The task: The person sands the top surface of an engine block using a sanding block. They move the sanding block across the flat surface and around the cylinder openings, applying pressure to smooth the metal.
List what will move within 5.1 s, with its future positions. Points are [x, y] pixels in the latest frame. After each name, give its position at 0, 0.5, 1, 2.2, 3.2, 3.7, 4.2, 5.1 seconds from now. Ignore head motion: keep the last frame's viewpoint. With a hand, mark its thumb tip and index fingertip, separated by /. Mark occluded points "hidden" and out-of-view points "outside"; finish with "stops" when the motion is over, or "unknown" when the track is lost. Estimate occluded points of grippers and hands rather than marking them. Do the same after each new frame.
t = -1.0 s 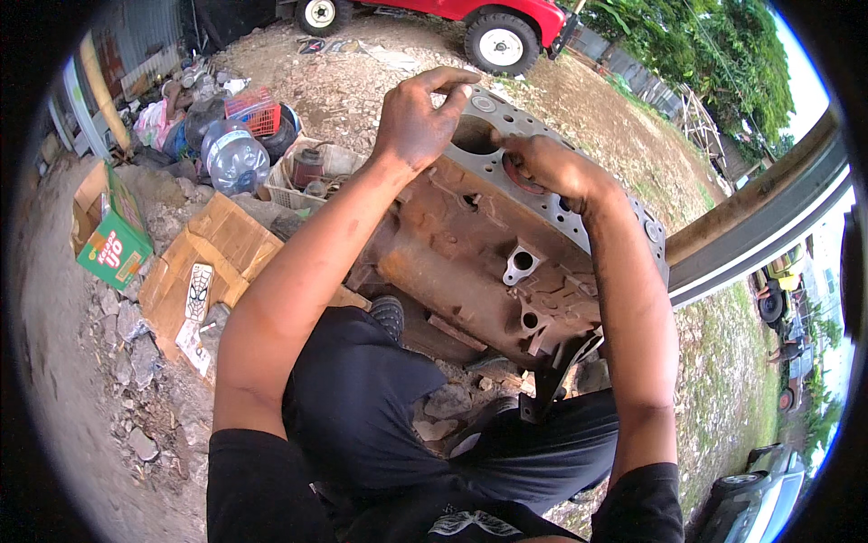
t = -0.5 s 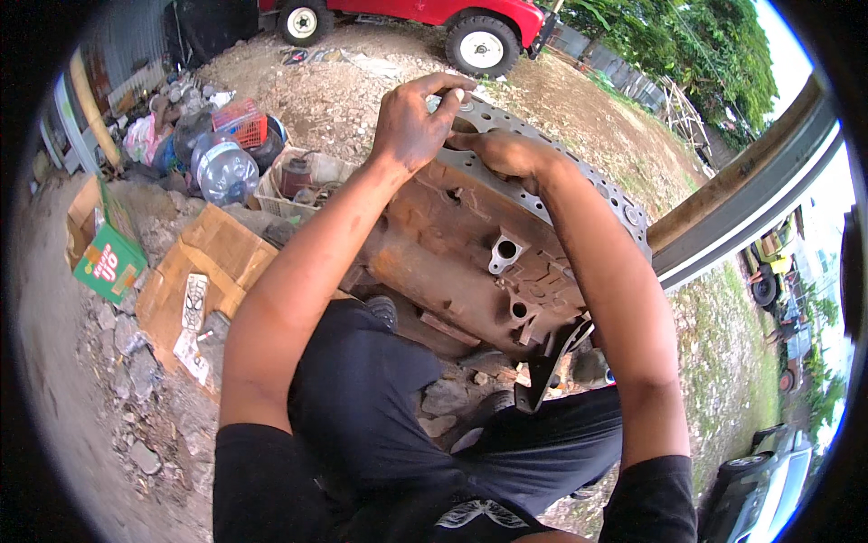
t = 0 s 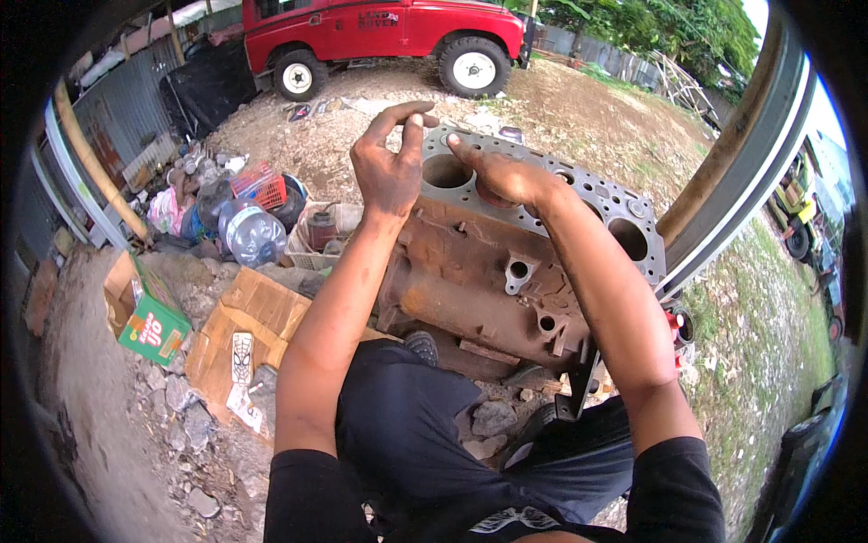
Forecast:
reddish-brown sandpaper piece: [491, 194] hidden hidden [598, 190] [564, 210] hidden hidden hidden
left hand: [421, 116]/[432, 106] [412, 117]/[423, 108] [408, 116]/[422, 110] [568, 192]/[567, 141] [528, 177]/[550, 161] [512, 172]/[530, 162] [522, 172]/[536, 172] [520, 183]/[529, 180]
right hand: [447, 146]/[457, 166] [441, 152]/[454, 159] [441, 180]/[470, 189] [608, 197]/[602, 184] [549, 223]/[568, 171] [550, 208]/[559, 184] [548, 209]/[552, 204] [555, 217]/[556, 187]

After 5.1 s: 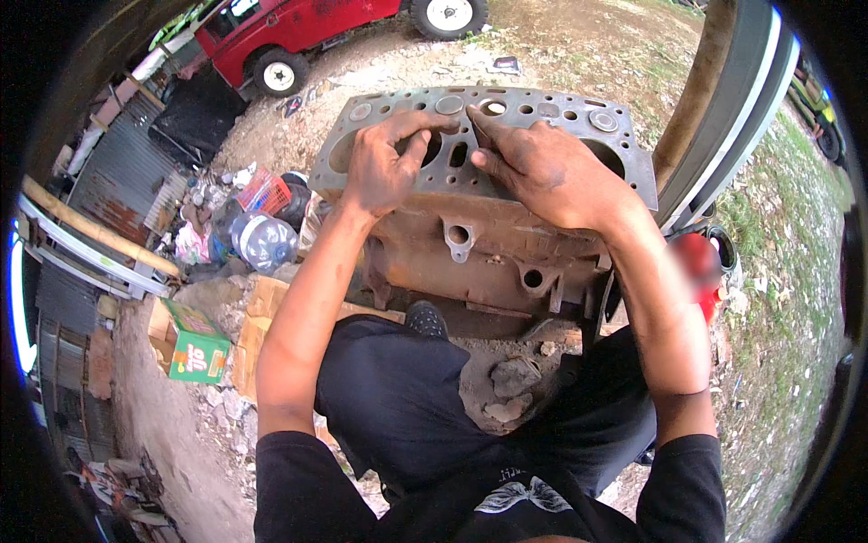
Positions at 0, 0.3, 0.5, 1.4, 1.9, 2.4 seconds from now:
right hand: [479, 162]/[485, 121] [474, 164]/[485, 122] [467, 160]/[490, 115] [486, 156]/[515, 171] stops

